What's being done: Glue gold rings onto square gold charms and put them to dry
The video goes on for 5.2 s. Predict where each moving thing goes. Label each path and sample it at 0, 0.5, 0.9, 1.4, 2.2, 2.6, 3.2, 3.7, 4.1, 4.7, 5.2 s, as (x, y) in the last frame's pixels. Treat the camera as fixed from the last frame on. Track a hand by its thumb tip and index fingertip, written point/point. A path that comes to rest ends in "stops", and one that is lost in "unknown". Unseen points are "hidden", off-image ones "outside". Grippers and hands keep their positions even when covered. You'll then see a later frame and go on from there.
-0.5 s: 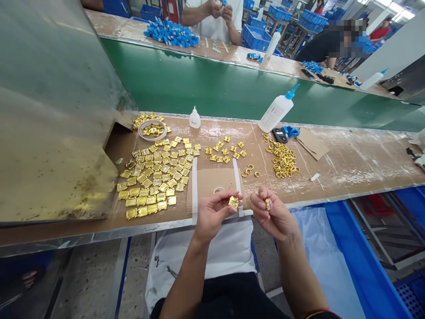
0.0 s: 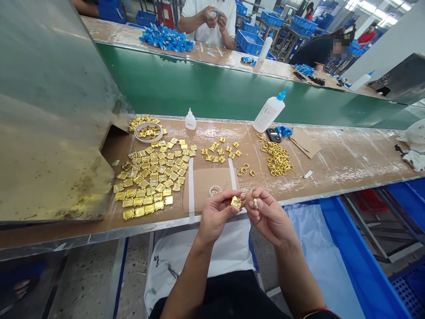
square gold charm: (236, 202) (240, 201) (239, 200) (237, 200) (235, 205) (241, 209) (242, 212) (248, 216) (250, 220) stops
small gold ring: (256, 204) (246, 201) (242, 199) (240, 198) (238, 200) (241, 205) (241, 207) (245, 209) (247, 213) stops
left hand: (241, 209)/(240, 194) (247, 208)/(244, 193) (248, 204)/(244, 192) (249, 204)/(243, 191) (233, 204)/(245, 203) (236, 204)/(248, 208) (237, 212)/(245, 206) (246, 219)/(251, 213) (245, 221)/(253, 218) (248, 230)/(252, 222) (247, 226)/(250, 213)
right hand: (255, 202)/(254, 198) (246, 200)/(242, 198) (244, 197)/(238, 200) (242, 196)/(237, 202) (238, 210)/(235, 204) (240, 207)/(235, 207) (240, 207)/(238, 210) (242, 208)/(241, 213) (242, 210)/(242, 218) (243, 214)/(245, 223) (245, 212)/(246, 221)

